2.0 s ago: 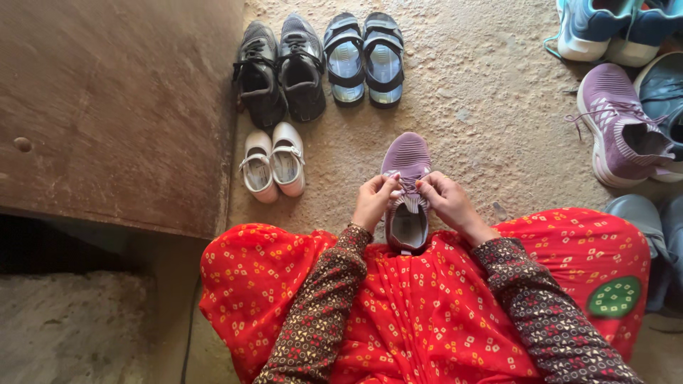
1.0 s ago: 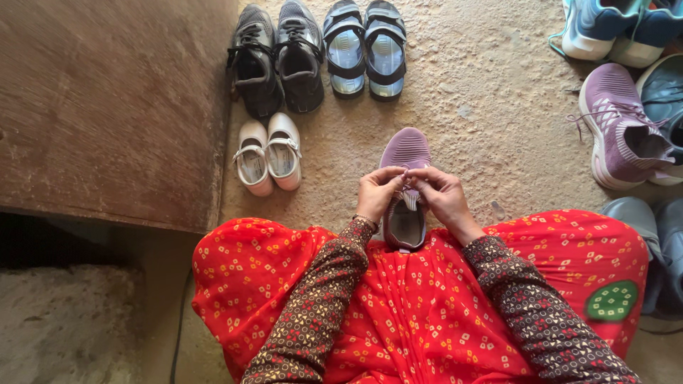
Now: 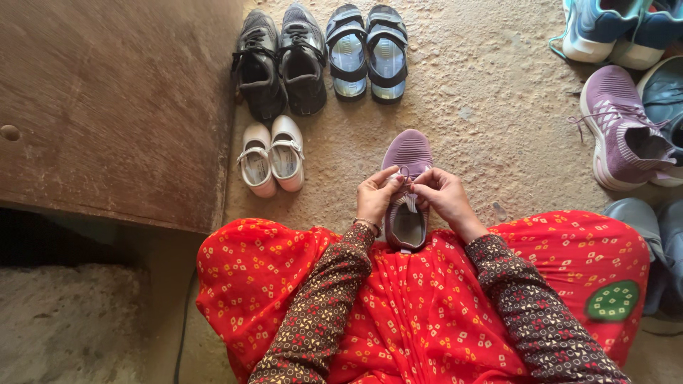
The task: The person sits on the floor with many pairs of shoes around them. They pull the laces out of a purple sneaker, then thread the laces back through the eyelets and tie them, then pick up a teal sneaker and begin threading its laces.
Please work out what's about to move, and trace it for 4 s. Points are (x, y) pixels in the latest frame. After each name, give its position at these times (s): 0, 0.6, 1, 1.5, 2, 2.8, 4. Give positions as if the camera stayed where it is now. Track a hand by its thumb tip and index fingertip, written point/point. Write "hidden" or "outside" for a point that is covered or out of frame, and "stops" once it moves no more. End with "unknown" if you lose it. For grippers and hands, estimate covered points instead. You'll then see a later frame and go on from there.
left hand: (399, 178)/(400, 169) (404, 190)/(402, 185) (406, 180)/(403, 177) (407, 182)/(402, 179) (393, 188)/(395, 180) (393, 190)/(395, 186) (406, 195)/(399, 179)
right hand: (415, 185)/(417, 184) (417, 187)/(414, 182) (424, 176)/(414, 176) (416, 183)/(411, 181) (438, 184)/(436, 187) (447, 177)/(443, 173) (441, 184)/(438, 181)

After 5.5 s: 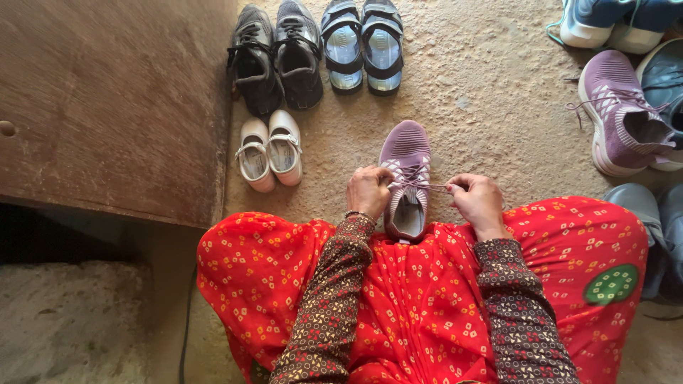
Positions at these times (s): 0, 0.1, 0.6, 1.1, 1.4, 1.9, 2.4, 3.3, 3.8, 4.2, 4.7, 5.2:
purple knit sneaker: (406, 179) (407, 179) (400, 174) (318, 139) (319, 145) (328, 154) stops
purple knit sneaker: (622, 113) (622, 113) (622, 113) (622, 113) (622, 113) (622, 113) (607, 123) (416, 174) stops
left hand: (391, 177)/(393, 177) (389, 178)/(392, 179) (384, 201)/(372, 177) (315, 167)/(307, 148) (331, 166)/(321, 148) (489, 154)/(496, 142) (418, 154)/(424, 148) (385, 179)/(393, 153) (404, 180)/(403, 157) (404, 185)/(386, 159) (410, 190)/(390, 174) (398, 192)/(389, 170)
right hand: (450, 184)/(449, 185) (451, 183)/(449, 184) (414, 208)/(421, 188) (342, 162)/(342, 139) (343, 170)/(342, 146) (528, 140)/(543, 127) (597, 130)/(594, 126) (442, 194)/(435, 170) (473, 157)/(458, 152) (545, 140)/(549, 119) (423, 183)/(429, 181) (415, 186)/(412, 181)

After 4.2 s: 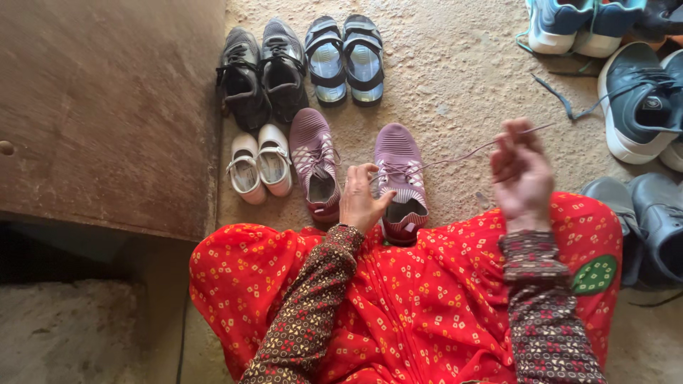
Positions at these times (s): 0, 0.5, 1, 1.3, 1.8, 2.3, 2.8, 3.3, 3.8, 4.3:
left hand: (393, 192)/(374, 167) (399, 196)/(379, 182) (388, 199)/(378, 177) (388, 197)/(376, 177) (388, 195)/(377, 177) (385, 196)/(381, 182) (388, 197)/(383, 181) (383, 196)/(385, 183) (388, 196)/(384, 177) (367, 172)/(362, 154)
right hand: (523, 141)/(525, 121) (410, 188)/(416, 187) (404, 192)/(401, 187) (403, 186)/(405, 182) (398, 189)/(399, 184) (397, 185)/(396, 182) stops

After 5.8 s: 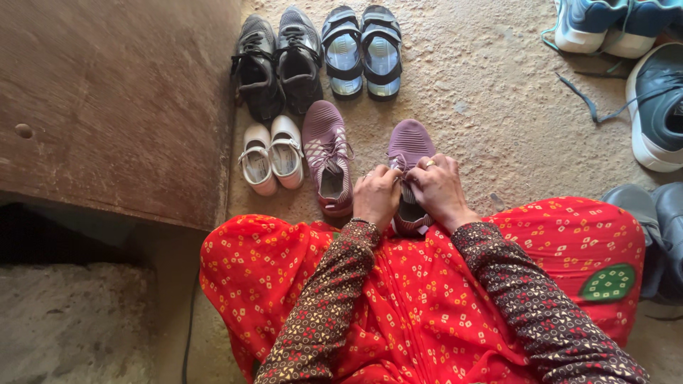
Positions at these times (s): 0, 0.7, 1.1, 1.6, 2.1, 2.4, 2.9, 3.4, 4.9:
left hand: (399, 182)/(400, 173) (400, 185)/(397, 175) (397, 182)/(396, 176) (382, 170)/(380, 171) (322, 159)/(327, 157) (279, 160)/(266, 153) (390, 191)/(383, 148) (387, 190)/(387, 160) (372, 150)/(375, 140)
right hand: (409, 182)/(409, 178) (408, 183)/(408, 175) (408, 179)/(406, 175) (400, 199)/(399, 168) (407, 192)/(406, 150) (406, 193)/(410, 149) (405, 193)/(415, 143) (405, 194)/(416, 145) (424, 174)/(424, 160)

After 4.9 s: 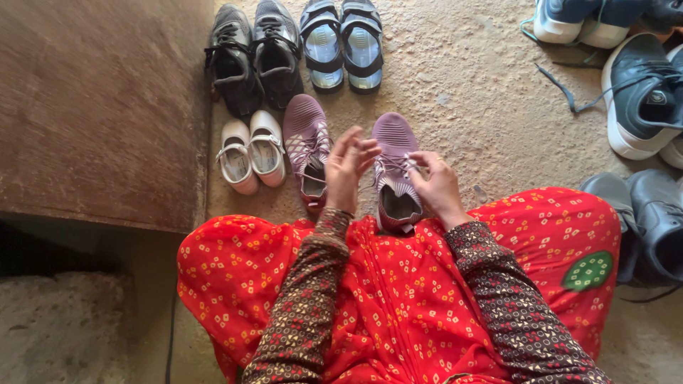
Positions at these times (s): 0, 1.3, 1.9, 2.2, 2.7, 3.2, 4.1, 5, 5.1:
left hand: (357, 145)/(360, 134) (378, 172)/(385, 158) (391, 172)/(395, 157) (398, 174)/(403, 164) (396, 175)/(403, 166) (405, 167)/(407, 165) stops
right hand: (411, 168)/(410, 153) (396, 182)/(387, 178) (406, 171)/(404, 164) (409, 168)/(408, 156) (411, 192)/(415, 160) (425, 180)/(430, 169) (419, 181)/(424, 171) (418, 182)/(424, 172) (418, 181)/(426, 166)

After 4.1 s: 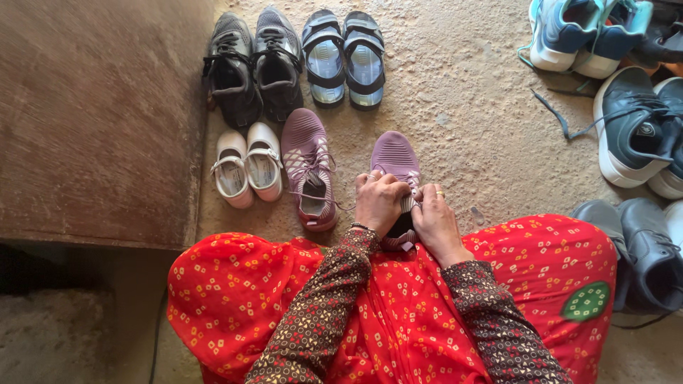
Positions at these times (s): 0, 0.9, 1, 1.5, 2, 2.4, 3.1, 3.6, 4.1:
left hand: (404, 190)/(408, 192) (400, 191)/(408, 193) (400, 191)/(405, 193) (402, 189)/(402, 189) (402, 189)/(405, 189) (402, 189)/(405, 189) (404, 195)/(405, 192) (395, 194)/(396, 191) (401, 212)/(379, 159)
right hand: (415, 203)/(421, 195) (414, 204)/(421, 195) (414, 204)/(422, 189) (421, 198)/(422, 187) (418, 200)/(420, 189) (410, 209)/(415, 194) (411, 201)/(413, 193) (406, 199)/(406, 195) (425, 190)/(426, 181)

